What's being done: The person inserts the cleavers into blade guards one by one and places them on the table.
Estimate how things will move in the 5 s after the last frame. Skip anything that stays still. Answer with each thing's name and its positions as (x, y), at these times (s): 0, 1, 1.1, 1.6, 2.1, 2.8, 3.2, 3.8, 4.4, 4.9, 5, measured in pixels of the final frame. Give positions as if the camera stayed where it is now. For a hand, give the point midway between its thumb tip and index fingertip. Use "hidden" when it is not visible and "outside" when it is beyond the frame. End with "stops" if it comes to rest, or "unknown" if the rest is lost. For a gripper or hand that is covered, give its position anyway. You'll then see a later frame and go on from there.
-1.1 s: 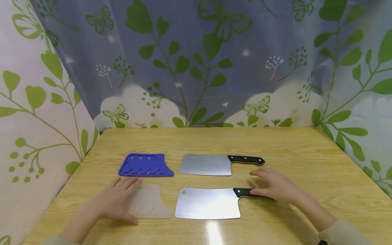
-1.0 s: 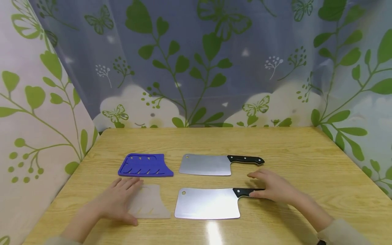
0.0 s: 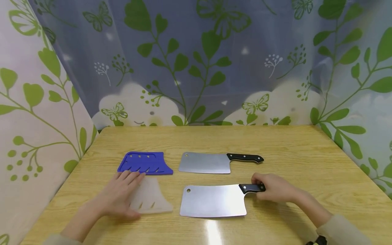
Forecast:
steel cleaver with black handle: (228, 199) (231, 179) (231, 179) (233, 175) (232, 175) (230, 173) (231, 173) (230, 173) (229, 171) (229, 172) (228, 179)
translucent white blade guard: (141, 196) (161, 182) (161, 182) (162, 182) (164, 182) (165, 182) (165, 182) (165, 182) (167, 181) (166, 181) (163, 179)
left hand: (147, 190) (165, 179) (165, 178) (167, 179) (169, 179) (170, 178) (170, 179) (170, 179) (171, 177) (169, 176) (168, 176)
right hand: (253, 187) (252, 174) (252, 174) (253, 170) (253, 170) (252, 169) (252, 169) (251, 169) (251, 168) (250, 169) (249, 171)

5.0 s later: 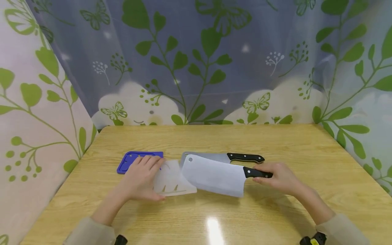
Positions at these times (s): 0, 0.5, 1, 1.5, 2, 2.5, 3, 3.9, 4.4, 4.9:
steel cleaver with black handle: (228, 179) (229, 186) (231, 193) (232, 192) (232, 194) (231, 195) (229, 192) (210, 190) stops
translucent white blade guard: (162, 179) (161, 183) (165, 188) (165, 187) (167, 190) (169, 190) (167, 186) (179, 186) stops
left hand: (168, 176) (167, 180) (171, 185) (172, 184) (176, 186) (178, 187) (176, 183) (187, 184) stops
right hand: (250, 171) (250, 177) (252, 180) (253, 178) (252, 178) (252, 181) (251, 180) (235, 181) stops

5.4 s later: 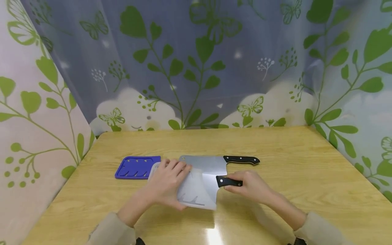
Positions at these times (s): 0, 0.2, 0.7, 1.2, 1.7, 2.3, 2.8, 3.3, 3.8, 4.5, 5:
steel cleaver with black handle: (200, 189) (199, 189) (198, 190) (193, 193) (186, 192) (185, 193) (185, 196) (185, 199) stops
translucent white blade guard: (183, 186) (182, 186) (181, 188) (176, 191) (169, 191) (168, 192) (168, 195) (168, 198) (165, 199) stops
left hand: (190, 183) (189, 183) (188, 184) (182, 187) (175, 188) (174, 189) (175, 192) (176, 194) (176, 193) (152, 164) (148, 162)
right hand: (223, 181) (222, 181) (222, 182) (218, 182) (222, 181) (221, 182) (220, 186) (220, 188) (220, 185) (240, 160) (243, 154)

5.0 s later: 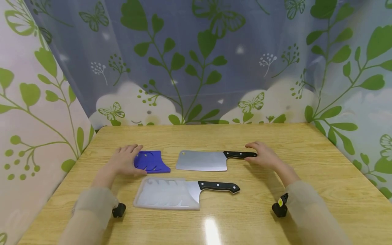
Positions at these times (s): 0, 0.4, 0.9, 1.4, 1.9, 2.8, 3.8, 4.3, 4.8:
steel cleaver with black handle: (214, 160) (214, 160) (214, 162) (218, 162) (221, 162) (231, 161) (238, 162) stops
blue plastic blade guard: (143, 161) (145, 162) (145, 164) (145, 165) (143, 162) (152, 161) (171, 172) stops
left hand: (148, 157) (150, 159) (149, 160) (149, 160) (145, 158) (155, 159) (174, 171) stops
right hand: (243, 151) (240, 154) (239, 157) (242, 155) (244, 155) (249, 155) (260, 158) (258, 158) (255, 158)

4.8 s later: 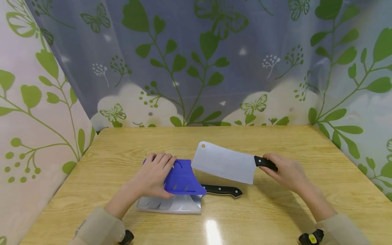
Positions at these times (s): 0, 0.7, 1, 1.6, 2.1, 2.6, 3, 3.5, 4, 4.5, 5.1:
steel cleaver with black handle: (239, 166) (239, 168) (238, 167) (236, 166) (236, 166) (236, 166) (236, 177) (239, 185) (239, 184) (239, 186) (235, 192)
blue plastic blade guard: (173, 177) (172, 176) (172, 176) (171, 177) (172, 178) (173, 178) (169, 176) (170, 183) (170, 182) (170, 184) (173, 192)
left hand: (176, 173) (175, 173) (175, 174) (175, 175) (175, 175) (176, 175) (173, 174) (175, 180) (177, 180) (177, 182) (181, 190)
right hand: (258, 161) (259, 163) (258, 163) (257, 161) (256, 160) (255, 160) (255, 167) (256, 174) (257, 172) (257, 173) (252, 176)

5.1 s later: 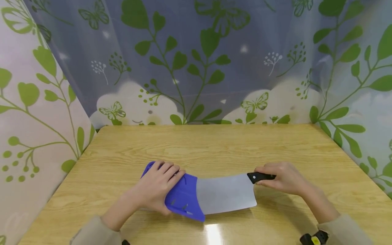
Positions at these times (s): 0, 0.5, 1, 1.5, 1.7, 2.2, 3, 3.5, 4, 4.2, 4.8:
steel cleaver with black handle: (235, 192) (231, 186) (230, 186) (230, 189) (228, 188) (229, 187) (231, 191) (233, 191) (226, 192) (222, 188) (214, 186)
blue plastic blade guard: (173, 191) (174, 184) (173, 185) (174, 187) (175, 186) (174, 185) (173, 189) (174, 189) (181, 191) (182, 188) (191, 185)
left hand: (181, 189) (181, 182) (181, 182) (181, 183) (181, 182) (181, 182) (178, 185) (180, 185) (183, 185) (186, 184) (194, 182)
right hand: (253, 175) (250, 173) (249, 173) (249, 175) (248, 175) (248, 174) (250, 178) (252, 178) (245, 178) (241, 176) (233, 175)

